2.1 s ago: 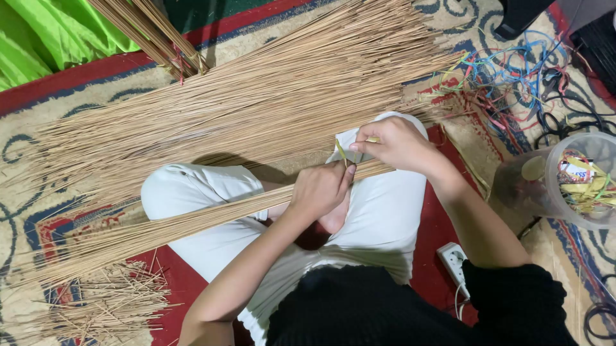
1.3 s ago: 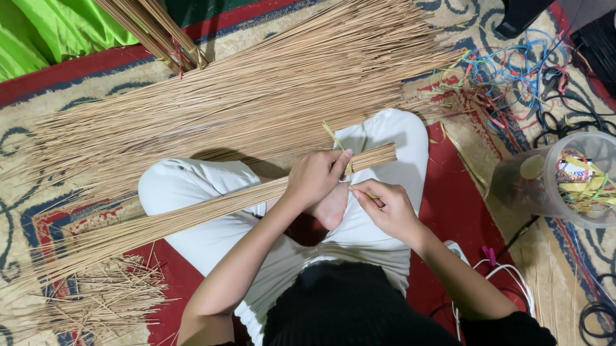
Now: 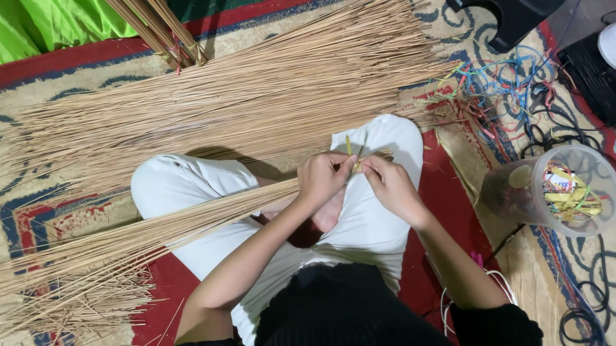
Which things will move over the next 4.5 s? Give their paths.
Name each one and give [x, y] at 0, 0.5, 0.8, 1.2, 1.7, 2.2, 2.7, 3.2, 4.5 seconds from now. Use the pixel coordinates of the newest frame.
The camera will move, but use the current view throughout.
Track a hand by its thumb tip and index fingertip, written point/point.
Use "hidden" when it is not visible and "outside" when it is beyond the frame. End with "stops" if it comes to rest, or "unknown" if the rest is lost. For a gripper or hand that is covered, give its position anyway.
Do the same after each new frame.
bundle of thin tan sticks: [202, 217] [206, 219] [208, 217] [210, 217] [215, 213] [217, 209] [216, 205] [212, 207] [243, 213]
yellow-green tying strip: [356, 163] [359, 165] [366, 158] [376, 158] [379, 155] [374, 158] [376, 156] [377, 157] [367, 171]
left hand: [351, 158]/[352, 169] [359, 162]/[359, 166] [366, 163]/[369, 162] [363, 174]/[375, 148] [365, 170]/[376, 163] [367, 168]/[368, 167] [372, 164]/[364, 164] [363, 156]/[358, 151] [357, 157]/[350, 158]
right hand: [366, 170]/[359, 172] [370, 175]/[361, 176] [369, 169]/[366, 161] [377, 165]/[368, 169] [373, 166]/[368, 170] [373, 170]/[372, 174] [377, 166]/[376, 167] [382, 162]/[380, 165] [374, 180]/[373, 183]

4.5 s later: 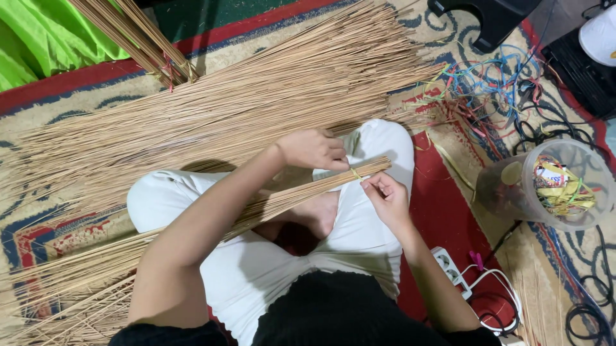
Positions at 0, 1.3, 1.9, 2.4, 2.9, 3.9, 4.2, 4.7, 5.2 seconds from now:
bundle of thin tan sticks: [236, 221] [211, 241] [250, 238] [211, 252] [206, 252] [284, 225] [282, 228] [285, 230] [286, 233]
yellow-green tying strip: [356, 174] [376, 179] [370, 176] [376, 175] [370, 163] [368, 165] [372, 164] [380, 162] [373, 165]
left hand: [345, 161]/[339, 162] [373, 159]/[375, 168] [362, 161]/[366, 169] [372, 188]/[373, 176] [367, 169]/[366, 160] [368, 168]/[364, 141] [364, 156]/[365, 151] [376, 166]/[376, 158] [371, 168]/[374, 161]
right hand: [364, 183]/[364, 185] [390, 183]/[390, 198] [384, 186]/[380, 191] [376, 171]/[374, 170] [373, 170]/[374, 166] [370, 168]/[371, 166] [374, 167]/[374, 163] [380, 166]/[379, 163] [373, 170]/[378, 165]

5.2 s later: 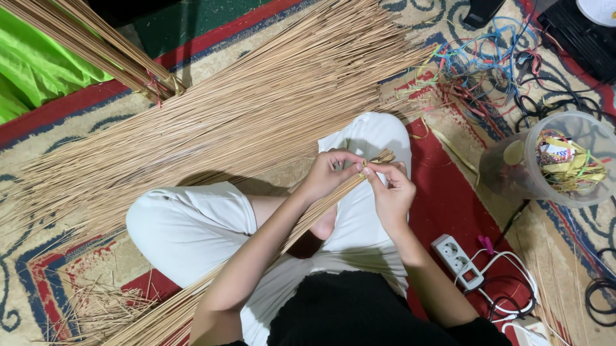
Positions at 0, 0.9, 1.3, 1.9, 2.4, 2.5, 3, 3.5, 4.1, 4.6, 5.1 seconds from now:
bundle of thin tan sticks: [284, 242] [283, 243] [280, 244] [283, 244] [282, 248] [282, 247] [282, 251] [278, 260] [269, 258] stops
yellow-green tying strip: [365, 164] [358, 170] [360, 169] [370, 168] [367, 168] [368, 170] [375, 185] [376, 191] [362, 176] [351, 165] [354, 172]
left hand: [363, 168]/[366, 160] [360, 163]/[364, 163] [359, 166]/[363, 162] [365, 167]/[368, 161] [364, 166]/[367, 161] [362, 169]/[366, 164] [367, 187]/[366, 183] [362, 190]/[361, 190] [346, 179]/[344, 178] [348, 176]/[349, 170] [350, 177]/[350, 170]
right hand: [365, 170]/[370, 164] [359, 171]/[360, 167] [357, 174]/[358, 170] [369, 171]/[367, 165] [370, 171]/[368, 169] [370, 176]/[368, 171] [383, 192]/[384, 191] [390, 200]/[391, 199] [413, 194]/[414, 197] [382, 170]/[382, 166] [360, 174]/[359, 171]

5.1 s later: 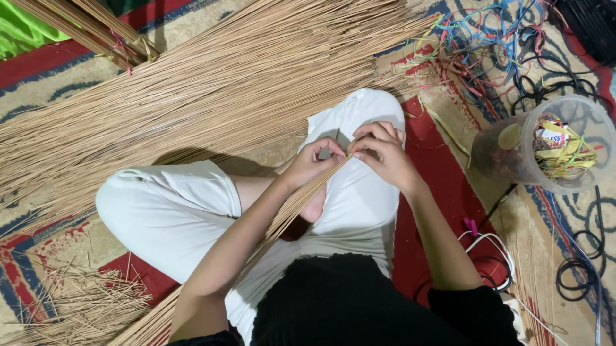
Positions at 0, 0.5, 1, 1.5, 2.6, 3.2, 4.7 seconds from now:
bundle of thin tan sticks: [258, 248] [255, 249] [256, 250] [251, 249] [249, 249] [251, 253] [245, 261]
left hand: [344, 159]/[344, 152] [338, 160]/[335, 156] [340, 165]/[337, 158] [338, 156]/[336, 153] [341, 159]/[337, 157] [345, 157]/[343, 152] [309, 206]/[309, 196]
right hand: [354, 156]/[353, 153] [359, 148]/[359, 150] [357, 153]/[357, 153] [362, 153]/[361, 151] [368, 150]/[363, 155] [362, 153]/[366, 152] [370, 158]/[364, 117]

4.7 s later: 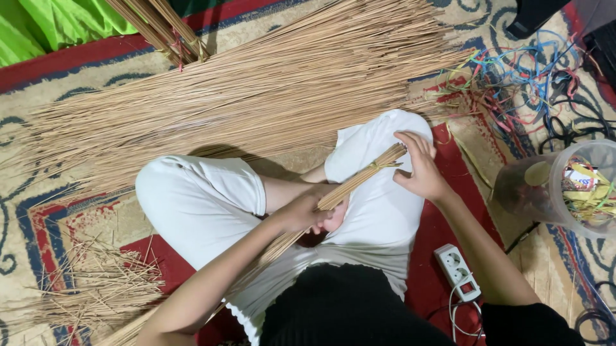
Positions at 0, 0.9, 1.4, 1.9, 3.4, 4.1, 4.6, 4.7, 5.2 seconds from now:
bundle of thin tan sticks: [265, 256] [165, 262] outside hidden outside outside outside outside outside
yellow-green tying strip: [376, 165] [366, 154] [287, 112] [192, 61] [182, 26] [179, 21] [177, 18] [178, 18] [181, 26]
left hand: [336, 211]/[335, 202] [299, 198]/[285, 188] [214, 119]/[218, 111] outside outside outside outside outside outside
right hand: [397, 174]/[396, 134] [428, 129]/[402, 118] [309, 139]/[311, 128] [200, 76]/[213, 73] [210, 47]/[201, 35] [199, 40]/[191, 27] [190, 30]/[191, 25] [192, 30]/[194, 26] [187, 33]/[195, 29]

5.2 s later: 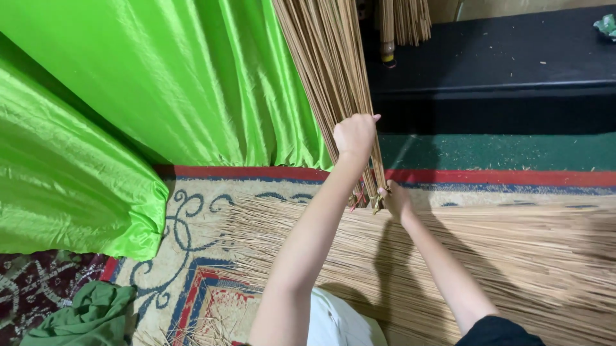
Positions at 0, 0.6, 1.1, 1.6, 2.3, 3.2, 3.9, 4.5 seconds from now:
bundle of thin tan sticks: [360, 82] [454, 281] stops
yellow-green tying strip: [381, 195] [395, 204] stops
left hand: [378, 117]/[365, 129] [374, 194]/[372, 191] [395, 294]/[398, 282] [389, 292]/[389, 282] [349, 339]/[307, 325] outside outside outside
right hand: [377, 191]/[383, 187] [442, 248]/[441, 231] [507, 323]/[496, 308] [515, 318]/[512, 318] outside outside outside outside

